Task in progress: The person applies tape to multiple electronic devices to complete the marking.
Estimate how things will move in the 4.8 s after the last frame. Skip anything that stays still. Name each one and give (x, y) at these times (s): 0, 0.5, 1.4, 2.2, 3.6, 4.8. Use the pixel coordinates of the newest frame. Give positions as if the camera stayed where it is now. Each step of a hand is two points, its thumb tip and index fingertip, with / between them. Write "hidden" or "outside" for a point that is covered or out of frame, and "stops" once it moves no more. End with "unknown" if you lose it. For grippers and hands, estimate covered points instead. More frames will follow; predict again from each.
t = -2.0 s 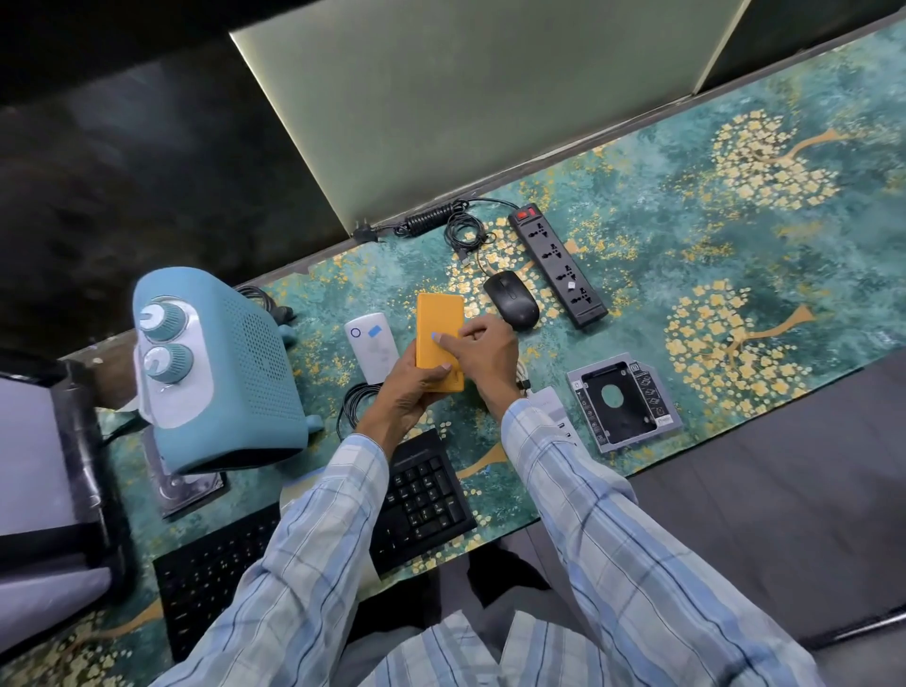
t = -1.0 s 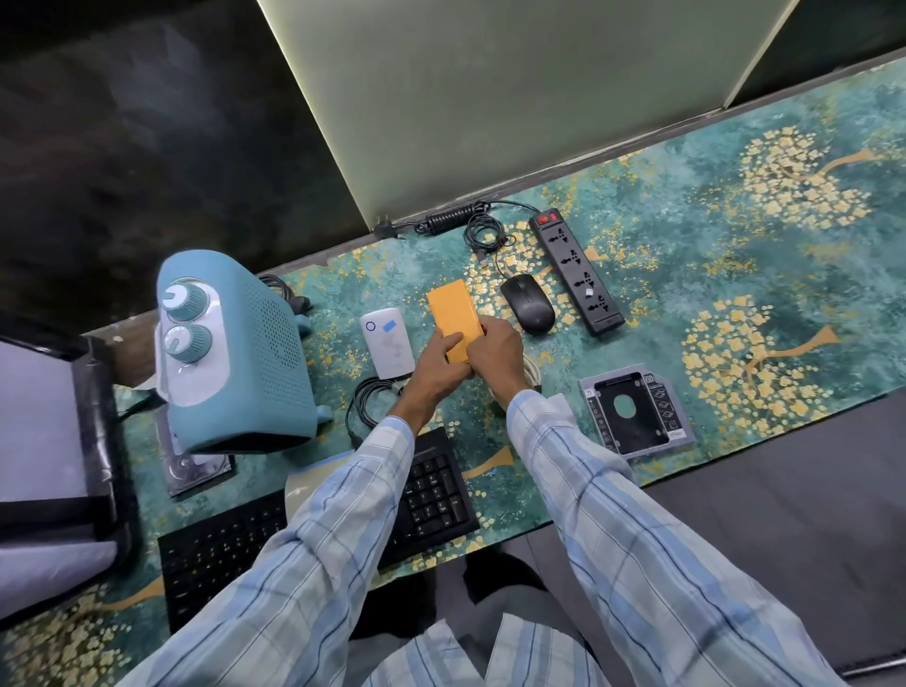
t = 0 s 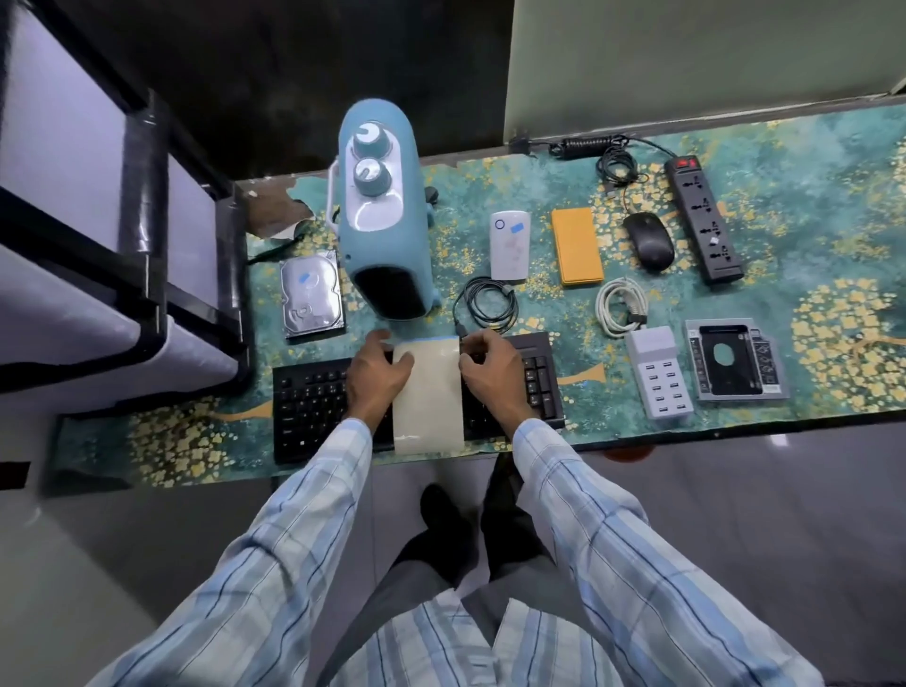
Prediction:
cream tape backing sheet: (428, 395) (415, 404) (420, 416) (478, 375) (606, 284) (606, 284)
black wired mouse: (650, 241) (650, 241) (650, 241) (650, 241) (645, 237) (633, 251)
small blue tape piece: hidden hidden hidden (505, 303) (703, 257) (650, 231)
left hand: (410, 355)/(390, 337) (395, 369)/(390, 341) (435, 349)/(434, 342) (495, 301)/(494, 302) (693, 245)/(617, 218) (631, 248)/(650, 251)
right hand: (463, 358)/(463, 349) (444, 355)/(447, 354) (432, 363)/(440, 357) (499, 327)/(511, 318) (709, 259)/(707, 264) (647, 236)/(653, 235)

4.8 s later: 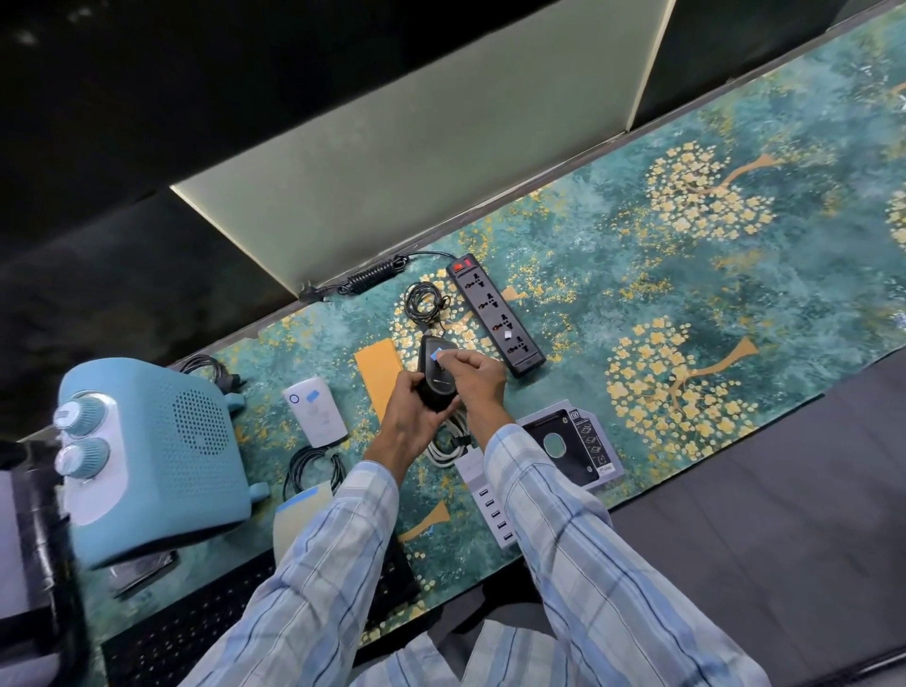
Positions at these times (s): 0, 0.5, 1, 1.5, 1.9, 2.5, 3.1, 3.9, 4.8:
cream tape backing sheet: (306, 527) (306, 527) (306, 527) (306, 527) (284, 596) (292, 593) (318, 585) (341, 525) (341, 525)
small blue tape piece: hidden hidden hidden hidden hidden hidden hidden (353, 467) (548, 356)
left hand: (424, 379)/(447, 372) (449, 363)/(446, 348) (474, 384)/(457, 356) (373, 425)/(370, 407) (296, 512)/(280, 510) (303, 513)/(295, 494) (325, 489)/(323, 481) (350, 459)/(350, 464) (553, 334)/(483, 342)
right hand: (437, 361)/(440, 360) (442, 345)/(436, 358) (462, 356)/(464, 354) (406, 406)/(402, 405) (349, 492)/(349, 492) (333, 497)/(335, 489) (341, 495)/(341, 488) (356, 469)/(360, 451) (555, 359)/(552, 361)

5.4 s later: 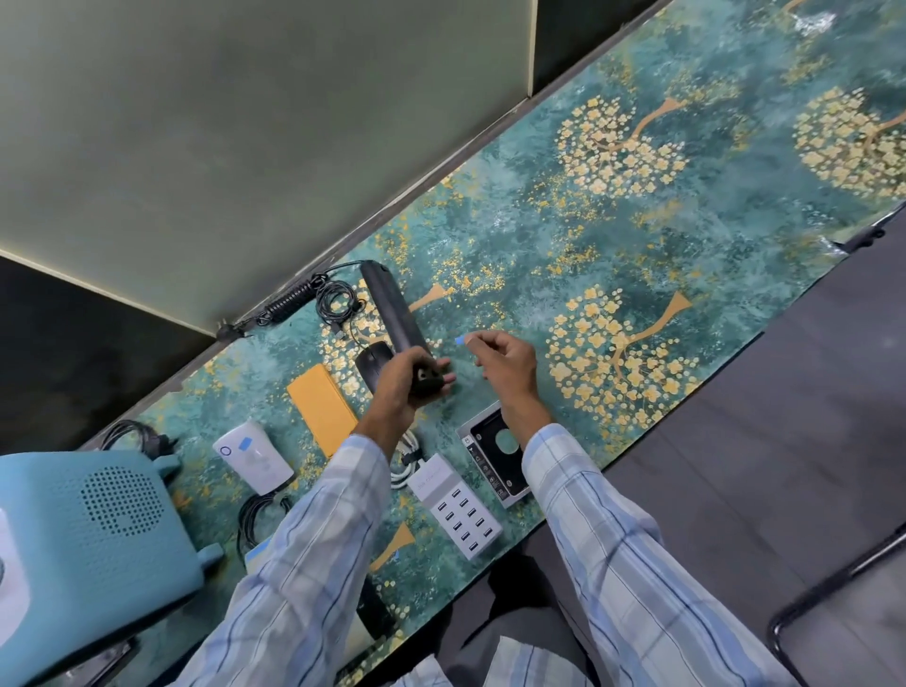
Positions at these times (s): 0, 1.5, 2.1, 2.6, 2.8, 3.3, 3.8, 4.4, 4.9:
cream tape backing sheet: (283, 564) (283, 564) (283, 564) (283, 564) (292, 619) (290, 620) (295, 617) (296, 602) (306, 597)
black power strip with red switch: (401, 326) (409, 314) (428, 314) stops
left hand: (439, 368)/(437, 363) (459, 369)/(416, 318) (431, 399)/(430, 365) (301, 503)/(312, 491) (241, 542)/(286, 544) (232, 603)/(257, 582) (269, 549)/(261, 535) (272, 531)/(271, 524) (274, 534)/(274, 524)
right hand: (469, 340)/(466, 341) (435, 334)/(431, 356) (466, 350)/(467, 338) (339, 490)/(330, 487) (325, 523)/(324, 521) (293, 530)/(303, 528) (285, 540)/(292, 536) (302, 518)/(305, 519) (311, 517)/(307, 512)

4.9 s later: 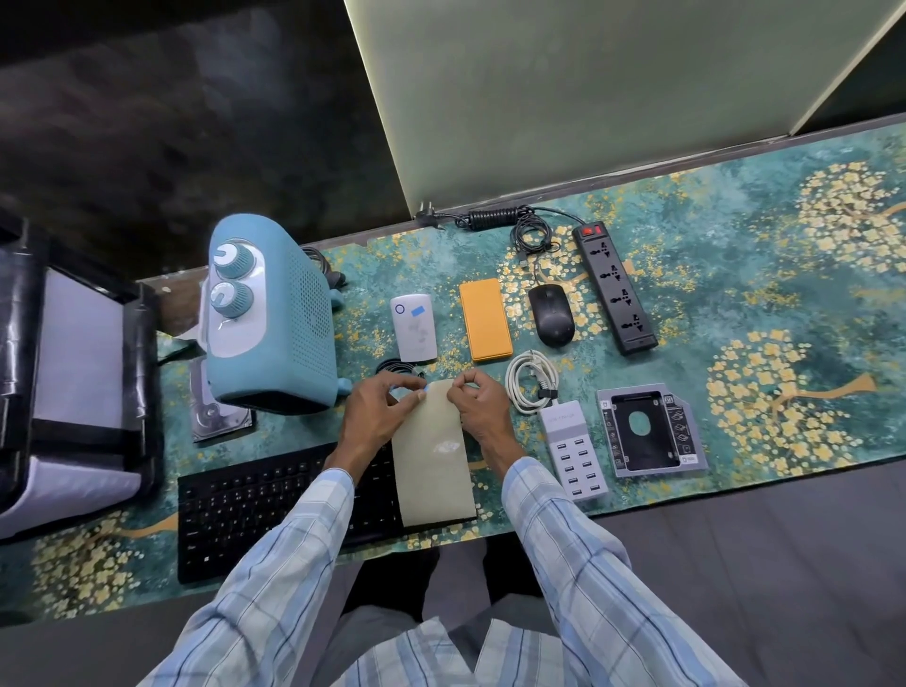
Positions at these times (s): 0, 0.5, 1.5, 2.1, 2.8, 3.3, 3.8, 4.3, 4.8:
white multi-port USB charger: (573, 450) (573, 450) (573, 450) (574, 441) (551, 433) (548, 435) (548, 435) (554, 433) (558, 441)
small blue tape piece: hidden hidden (522, 394) (625, 453) (564, 432) (553, 424) (552, 412) hidden hidden
left hand: (421, 394)/(424, 386) (426, 390)/(425, 384) (519, 390)/(518, 403) (616, 468)/(542, 417) (535, 447)/(551, 441) (529, 450)/(553, 444) (533, 450)/(554, 444) (564, 453)/(539, 410) (567, 482)/(552, 423)
right hand: (453, 397)/(454, 390) (453, 396)/(454, 390) (530, 404)/(535, 399) (627, 460)/(629, 460) (573, 437)/(571, 438) (559, 426)/(554, 430) (561, 411)/(572, 411) (572, 409)/(564, 418) (565, 426)/(569, 423)

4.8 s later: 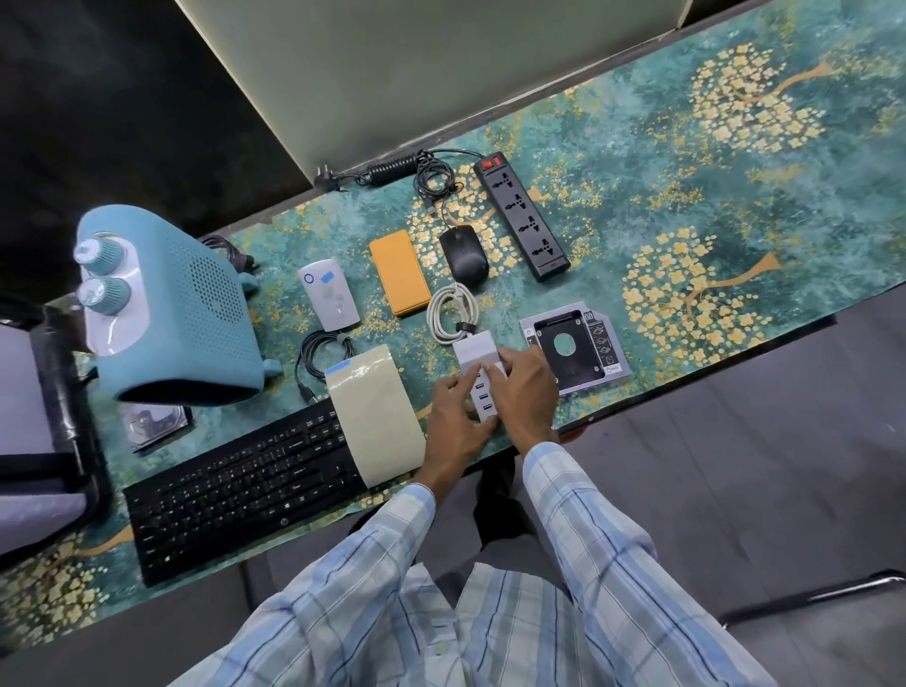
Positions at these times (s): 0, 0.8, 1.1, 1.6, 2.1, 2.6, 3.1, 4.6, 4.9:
cream tape backing sheet: (375, 416) (377, 418) (387, 414) (400, 415) (402, 418) (420, 413) stops
silver and black drive caddy: (575, 348) (575, 348) (575, 348) (575, 348) (575, 348) (575, 348) (575, 348) (545, 357) (538, 363)
small blue tape piece: hidden hidden (364, 357) (380, 350) (397, 343) (416, 335) (556, 341) (563, 350) (543, 354)
left hand: (498, 413)/(476, 362) (341, 381)/(326, 367) (359, 374)/(355, 359) (379, 358)/(378, 352) (367, 350)/(368, 349) (415, 341)/(417, 345) (542, 325)/(530, 335) (538, 359)/(543, 352) (528, 363)/(534, 357)
right hand: (488, 361)/(495, 358) (376, 363)/(392, 344) (378, 367)/(386, 363) (388, 367)/(393, 362) (390, 372)/(399, 369) (418, 352)/(423, 333) (561, 347)/(561, 347) (562, 347)/(560, 349) (554, 349)/(579, 352)

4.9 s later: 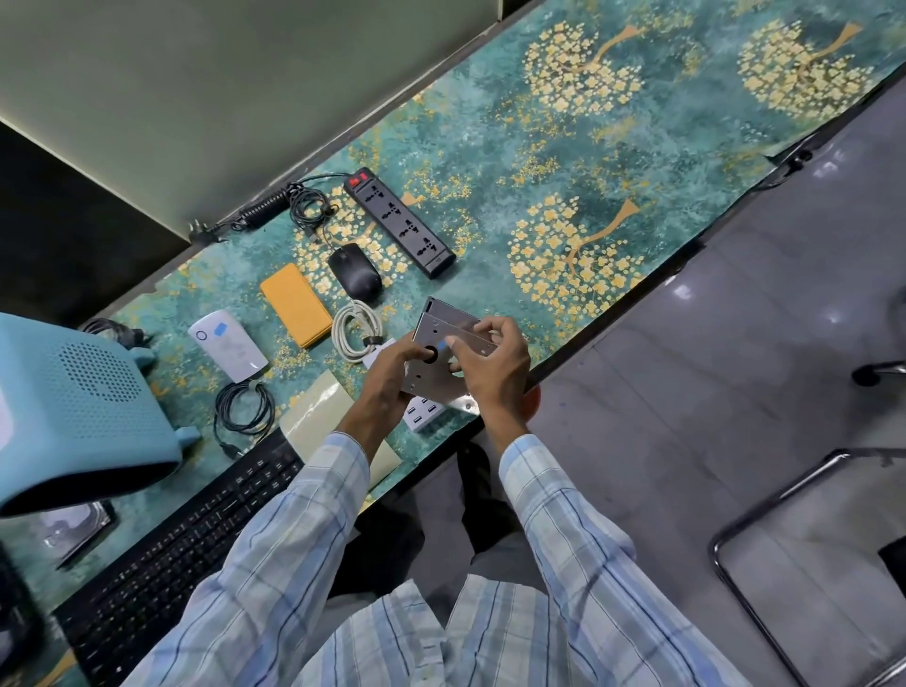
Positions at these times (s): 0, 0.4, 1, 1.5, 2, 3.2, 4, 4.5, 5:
silver and black drive caddy: (449, 354) (433, 314) (456, 336) stops
left hand: (430, 357)/(435, 349) (436, 335)/(444, 302) (455, 379)/(480, 334) (362, 389)/(363, 366) (284, 419)/(260, 410) (292, 406)/(289, 399) (258, 439)/(264, 446) (242, 503)/(243, 509) (190, 561)/(196, 580)
right hand: (450, 337)/(474, 334) (469, 319)/(465, 318) (507, 343)/(509, 327) (386, 353)/(380, 341) (312, 395)/(335, 364) (316, 405)/(324, 402) (311, 379)/(296, 328) (254, 512)/(251, 502) (211, 583)/(211, 581)

